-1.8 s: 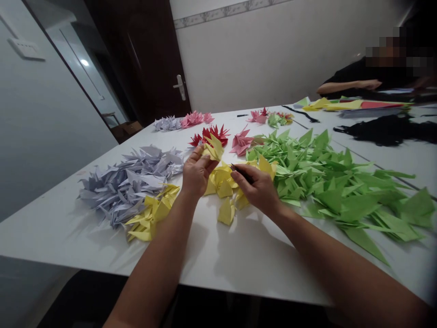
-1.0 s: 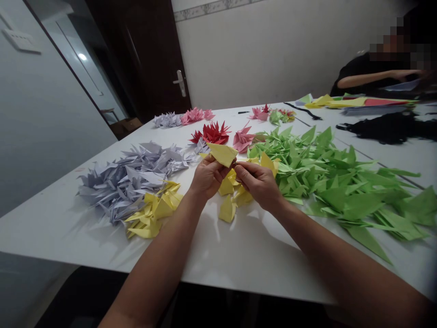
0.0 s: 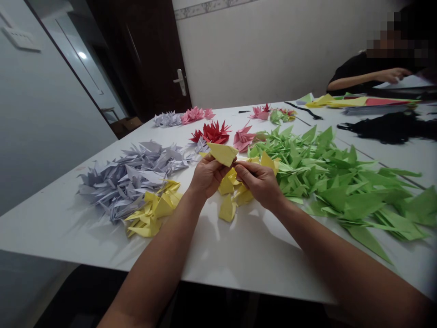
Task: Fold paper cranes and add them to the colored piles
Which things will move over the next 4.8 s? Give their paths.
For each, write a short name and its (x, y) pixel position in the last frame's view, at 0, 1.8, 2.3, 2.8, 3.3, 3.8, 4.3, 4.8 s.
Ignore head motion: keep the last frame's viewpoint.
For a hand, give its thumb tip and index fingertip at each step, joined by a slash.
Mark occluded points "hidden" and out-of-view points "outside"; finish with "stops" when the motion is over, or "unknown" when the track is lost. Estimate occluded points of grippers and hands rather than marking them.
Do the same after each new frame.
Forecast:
yellow paper crane: (223, 154) outside (246, 292) (243, 242) (228, 156) (235, 159) (239, 159) (240, 159)
small black pointed tool: (240, 163) hidden hidden (389, 277) (248, 174) (249, 175) (256, 173) (256, 170)
left hand: (225, 158)/(225, 146) (250, 320)/(252, 324) unknown

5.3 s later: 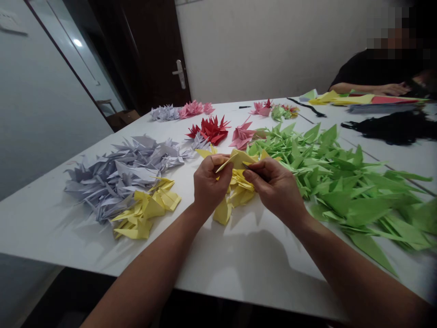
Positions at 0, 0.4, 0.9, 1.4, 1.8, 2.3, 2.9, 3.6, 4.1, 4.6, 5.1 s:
yellow paper crane: (237, 159) (231, 158) (204, 160) (205, 159) (205, 159) hidden hidden hidden hidden hidden hidden
yellow paper crane: hidden hidden hidden hidden (163, 185) (200, 147) (217, 155) (228, 168) (231, 171) (232, 173) (235, 173)
small black pointed tool: (253, 170) (252, 170) (258, 169) (256, 171) (254, 174) (207, 234) (239, 186) (245, 178) (247, 179) (247, 178) (250, 181)
left hand: (232, 164)/(230, 163) (225, 160)/(222, 158) (201, 165)/(205, 155) (165, 175)/(176, 163) (162, 173)/(167, 173) (194, 143)/(187, 139) (216, 156)/(207, 150) (235, 170)/(229, 159) (235, 167)/(227, 166) (236, 170)/(230, 168) (237, 174)/(232, 167)
right hand: (244, 172)/(248, 173) (244, 172)/(247, 171) (245, 168)/(252, 164) (244, 170)/(251, 165) (242, 172)/(247, 167) (204, 248)/(207, 238) (226, 185)/(224, 179) (237, 176)/(230, 171) (236, 178)/(236, 176) (236, 179)/(237, 181) (237, 179)/(241, 184)

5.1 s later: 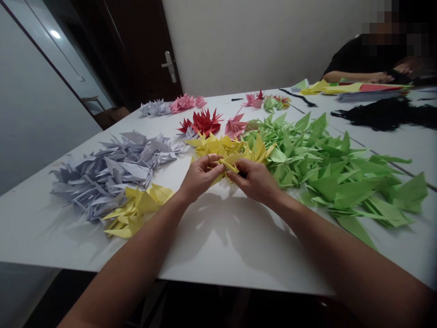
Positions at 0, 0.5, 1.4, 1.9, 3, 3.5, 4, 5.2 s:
yellow paper crane: (226, 165) (224, 167) (212, 156) (220, 162) (213, 157) (214, 153) hidden hidden
small black pointed tool: (241, 172) (240, 171) (239, 170) (241, 169) (247, 155) (248, 159) (232, 179) (232, 176)
left hand: (228, 166)/(224, 160) (224, 158)/(222, 163) (216, 164)/(210, 137) (220, 168)/(226, 140) (221, 162)/(205, 136) (217, 163)/(207, 145) (188, 150)/(191, 139) (138, 202)/(142, 203)
right hand: (228, 171)/(233, 176) (228, 173)/(232, 177) (227, 170)/(226, 163) (229, 168)/(227, 165) (237, 157)/(241, 152) (235, 158)/(239, 157) (220, 180)/(220, 175) (220, 178)/(220, 177)

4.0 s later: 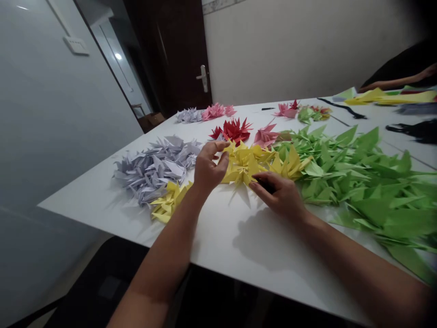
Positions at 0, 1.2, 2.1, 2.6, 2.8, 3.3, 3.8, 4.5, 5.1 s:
yellow paper crane: hidden (197, 192) (204, 184) (255, 160) (252, 162) (254, 169) (254, 169) (253, 169) (260, 169)
small black pointed tool: (264, 184) (264, 182) (263, 183) (279, 171) (277, 173) (272, 175) (272, 176) (270, 178) hidden
left hand: (226, 153)/(229, 144) (178, 192)/(181, 194) (202, 178)/(210, 170) (251, 162)/(247, 153) (243, 165)/(244, 157) (249, 170)/(255, 164) (246, 169)/(252, 163) (244, 167)/(249, 161) (258, 177)/(262, 174)
right hand: (252, 184)/(252, 179) (252, 182)/(251, 181) (252, 183)/(251, 183) (266, 167)/(264, 166) (264, 169)/(262, 166) (260, 173)/(255, 171) (259, 175)/(253, 173) (257, 176)/(251, 174) (264, 169)/(265, 176)

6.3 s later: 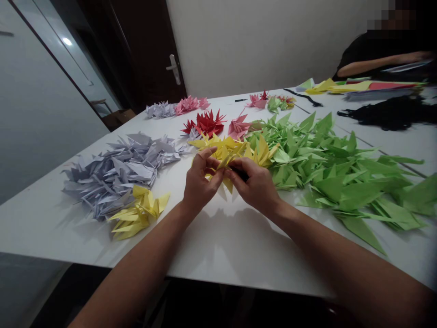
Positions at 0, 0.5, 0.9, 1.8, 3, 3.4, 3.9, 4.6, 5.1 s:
yellow paper crane: (225, 165) (224, 163) (224, 164) (225, 164) (205, 158) hidden hidden hidden hidden
yellow paper crane: hidden hidden hidden hidden hidden hidden (141, 210) (147, 213) (228, 153)
small black pointed tool: (239, 171) (238, 171) (238, 170) (239, 172) (244, 167) (237, 172) (235, 171) (237, 172) (254, 157)
left hand: (224, 170)/(216, 149) (224, 170)/(220, 154) (224, 170)/(221, 156) (224, 171)/(221, 157) (192, 157)/(189, 145) (187, 157)/(186, 144) (153, 213)/(147, 198) (150, 217)/(154, 209) (216, 151)/(218, 147)
right hand: (227, 171)/(228, 168) (227, 171)/(228, 170) (228, 171)/(227, 170) (228, 171)/(227, 170) (232, 165)/(234, 164) (227, 170)/(226, 169) (224, 172)/(223, 170) (225, 172)/(226, 172) (246, 151)/(242, 151)

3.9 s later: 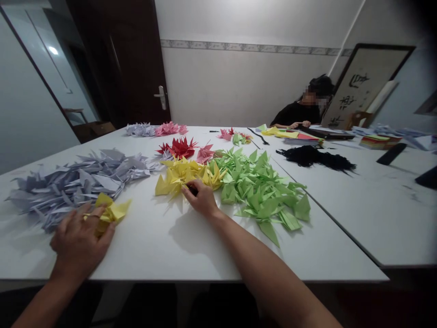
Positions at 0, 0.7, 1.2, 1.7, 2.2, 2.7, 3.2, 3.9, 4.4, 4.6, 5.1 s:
yellow paper crane: (101, 219) (107, 221) (184, 174) (189, 183) (186, 181) (184, 177) (185, 174) (184, 178) (189, 178) (190, 178) (178, 178)
small black pointed tool: (192, 189) (193, 189) (206, 179) hidden hidden hidden (200, 179) (195, 186) (196, 187) (197, 188) (204, 177)
left hand: (112, 222)/(110, 208) (109, 225)/(115, 218) (174, 172)/(175, 169) (187, 183)/(191, 176) (183, 178)/(186, 172) (180, 175)/(179, 169) (182, 176)/(181, 170) (183, 180)/(183, 170) (187, 182)/(184, 171) (187, 181)/(185, 172) (178, 178)/(175, 163)
right hand: (182, 189)/(183, 187) (183, 189)/(185, 189) (199, 174)/(198, 174) (194, 176)/(191, 179) (195, 176)/(189, 181) (197, 176)/(194, 177) (195, 181)/(196, 174) (187, 186)/(186, 185) (188, 184)/(189, 188) (189, 184)/(189, 189) (197, 176)/(200, 173)

